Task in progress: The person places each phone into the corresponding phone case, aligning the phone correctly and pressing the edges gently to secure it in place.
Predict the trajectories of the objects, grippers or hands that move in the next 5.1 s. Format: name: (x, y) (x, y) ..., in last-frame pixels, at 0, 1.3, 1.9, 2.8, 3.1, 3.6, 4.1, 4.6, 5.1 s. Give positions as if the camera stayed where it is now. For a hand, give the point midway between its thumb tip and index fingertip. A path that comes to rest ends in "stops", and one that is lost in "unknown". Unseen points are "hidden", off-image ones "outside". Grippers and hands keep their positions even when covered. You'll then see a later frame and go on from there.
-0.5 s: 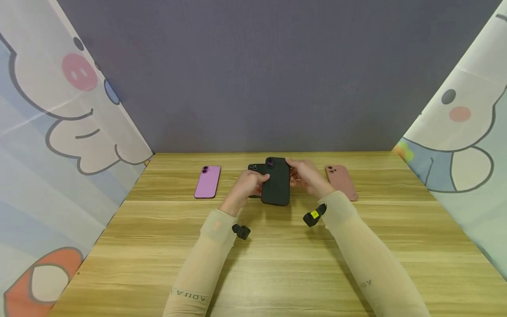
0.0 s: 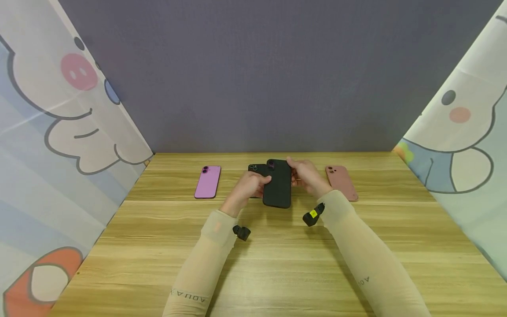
phone in black case: (277, 183) (274, 178) (270, 174) (269, 178) (269, 181) (271, 182) (272, 175) (269, 168) (270, 166)
left hand: (271, 183) (267, 178) (263, 174) (261, 171) (257, 165) (253, 164) (250, 163) stops
right hand: (288, 166) (281, 177) (277, 187) (285, 193) (285, 197) (287, 193) (289, 180) (284, 185) (288, 180)

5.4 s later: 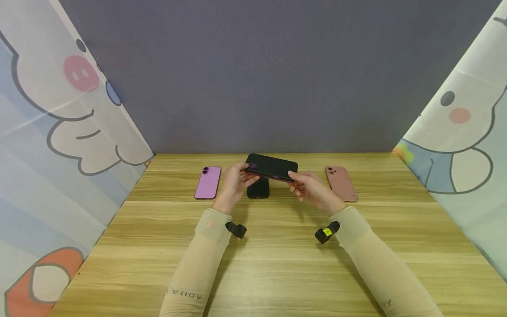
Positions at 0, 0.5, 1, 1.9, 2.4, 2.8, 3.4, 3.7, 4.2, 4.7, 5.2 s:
phone in black case: (272, 167) (273, 167) (273, 169) (273, 169) (274, 170) (274, 170) (275, 171) (275, 172) (275, 171) (277, 175) (279, 174)
left hand: (248, 165) (250, 171) (249, 174) (251, 173) (252, 172) stops
right hand: (290, 179) (294, 176) (294, 179) (295, 179) (294, 179) (293, 176) (296, 178) (296, 178) (295, 177) (294, 173) (297, 170)

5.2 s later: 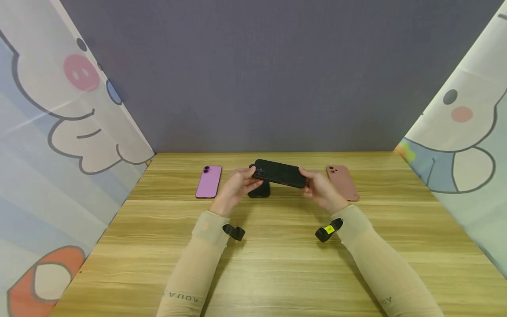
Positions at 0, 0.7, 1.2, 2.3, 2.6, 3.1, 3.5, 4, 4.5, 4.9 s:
phone in black case: (280, 173) (275, 170) (277, 176) (278, 177) (276, 179) (275, 179) (273, 179) (271, 182) (267, 182) (260, 179)
left hand: (256, 171) (266, 170) (265, 174) (268, 175) (269, 176) (265, 172) (274, 178) (272, 185) (270, 186) (262, 184)
right hand: (297, 170) (294, 175) (289, 173) (287, 175) (286, 176) (285, 176) (284, 178) (279, 182) stops

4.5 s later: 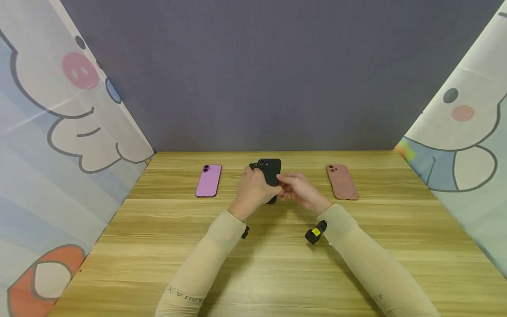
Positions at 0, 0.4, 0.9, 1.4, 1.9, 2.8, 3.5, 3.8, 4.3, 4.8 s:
phone in black case: (267, 180) (260, 178) (251, 178) (242, 175) (237, 174) (234, 176) stops
left hand: (270, 185) (262, 183) (252, 181) (244, 177) (240, 177) (239, 182) stops
right hand: (275, 182) (278, 183) (289, 180) (305, 176) (316, 179) (336, 181) (338, 179) (336, 177) (337, 176) (339, 180)

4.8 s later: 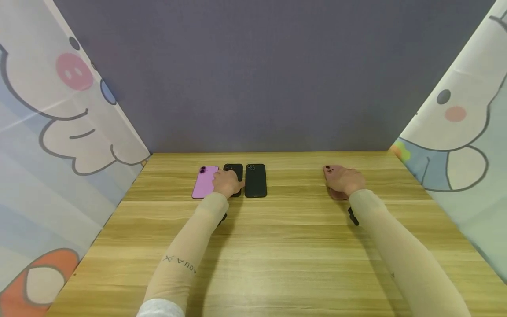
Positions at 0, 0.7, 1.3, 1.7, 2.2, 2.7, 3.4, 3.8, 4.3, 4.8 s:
left hand: (237, 185) (234, 185) (225, 176) (217, 176) (201, 175) (202, 181) (201, 181) (201, 182) (202, 183) (197, 182)

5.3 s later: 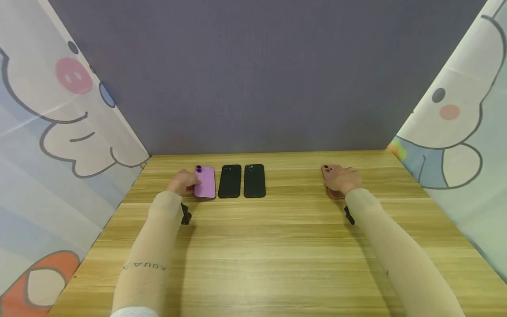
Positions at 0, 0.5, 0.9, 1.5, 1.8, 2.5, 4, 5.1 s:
purple phone: (204, 181) (205, 182) (204, 180) (210, 178) (215, 178) (223, 178) (245, 180) (253, 180)
pink phone case: (336, 181) (336, 181) (335, 182) (331, 181) (328, 180) (322, 177) (312, 176) (302, 176)
left hand: (194, 183) (192, 181) (189, 178) (198, 179) (205, 179) (213, 180) (236, 182) (244, 182)
right hand: (335, 182) (334, 181) (335, 181) (332, 180) (329, 181) (321, 181) (311, 180) (301, 180)

